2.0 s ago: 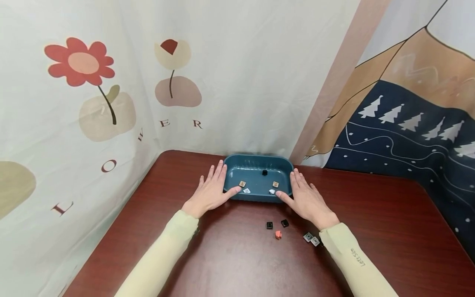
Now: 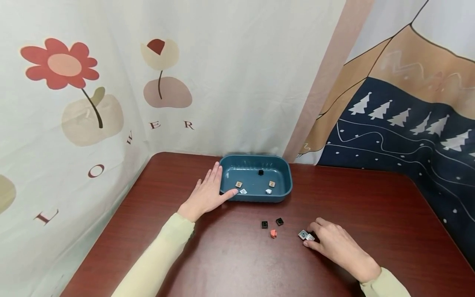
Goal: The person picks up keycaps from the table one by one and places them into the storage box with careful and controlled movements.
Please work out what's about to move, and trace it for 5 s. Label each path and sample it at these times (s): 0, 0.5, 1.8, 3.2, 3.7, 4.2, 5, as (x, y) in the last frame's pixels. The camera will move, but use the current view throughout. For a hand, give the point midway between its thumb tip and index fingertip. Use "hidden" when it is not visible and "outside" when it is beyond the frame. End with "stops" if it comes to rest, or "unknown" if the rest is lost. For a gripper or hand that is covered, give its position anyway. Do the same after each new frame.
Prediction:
light gray keycap: (310, 238) (313, 232) (284, 187) (274, 190) stops
right hand: (301, 240) (302, 235) (275, 189) (267, 179) (288, 184) (294, 209) (289, 239)

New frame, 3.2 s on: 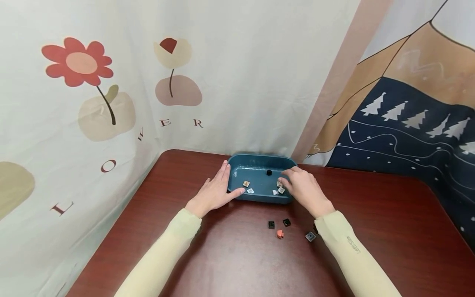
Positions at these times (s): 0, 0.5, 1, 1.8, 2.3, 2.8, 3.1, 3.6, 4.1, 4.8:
dark gray keycap: (310, 236) (310, 236) (310, 236) (310, 236) (309, 239) (311, 240) (312, 240) (309, 219) (303, 202) (279, 182)
right hand: (275, 179) (296, 184) (302, 210) (296, 241) (299, 245) (302, 246) (302, 245) (299, 223) (292, 206) (268, 186)

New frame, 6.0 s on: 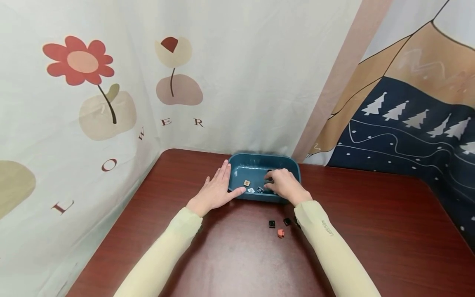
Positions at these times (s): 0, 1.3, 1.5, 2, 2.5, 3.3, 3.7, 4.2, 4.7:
right hand: (257, 183) (272, 207) (272, 213) (269, 227) (267, 238) (271, 242) (272, 240) (276, 232) (279, 214)

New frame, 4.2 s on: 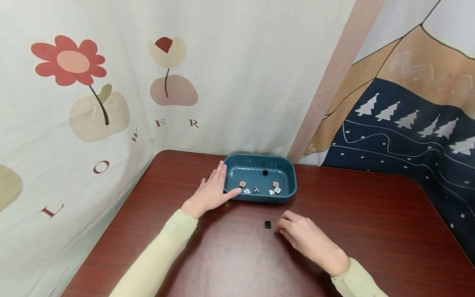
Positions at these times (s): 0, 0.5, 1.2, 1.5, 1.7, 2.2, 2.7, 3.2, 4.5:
orange-red keycap: hidden hidden hidden hidden (277, 187) (274, 179) (271, 182) (270, 182) (266, 186)
right hand: (272, 232) (275, 215) (274, 199) (270, 192) (268, 188) (264, 181) (261, 181) (260, 181) (270, 199)

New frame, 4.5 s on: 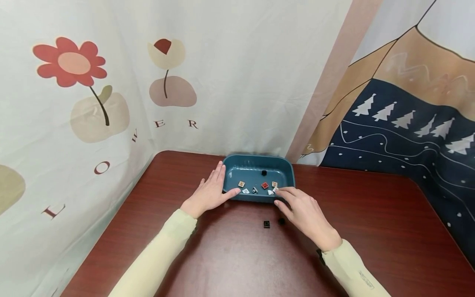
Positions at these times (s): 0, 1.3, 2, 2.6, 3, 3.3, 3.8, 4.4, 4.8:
black keycap: (281, 221) hidden hidden (287, 222) (288, 213) (288, 203) (281, 190) (271, 183) (268, 183)
right hand: (269, 199) (272, 226) (274, 228) (278, 226) (279, 215) (278, 206) (271, 192) (262, 185) (259, 184)

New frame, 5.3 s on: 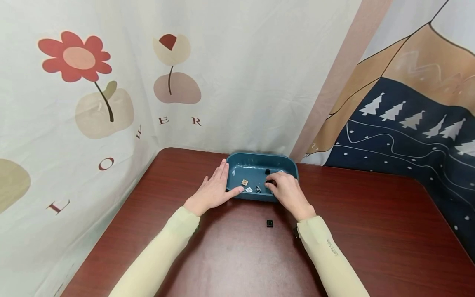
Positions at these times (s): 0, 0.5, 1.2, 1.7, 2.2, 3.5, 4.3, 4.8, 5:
black keycap: (269, 224) (269, 224) (269, 224) (269, 224) hidden hidden (267, 217) (269, 201) (269, 196)
right hand: (260, 183) (259, 182) (259, 186) (255, 202) (251, 221) (260, 231) (258, 221) (259, 204) (260, 198)

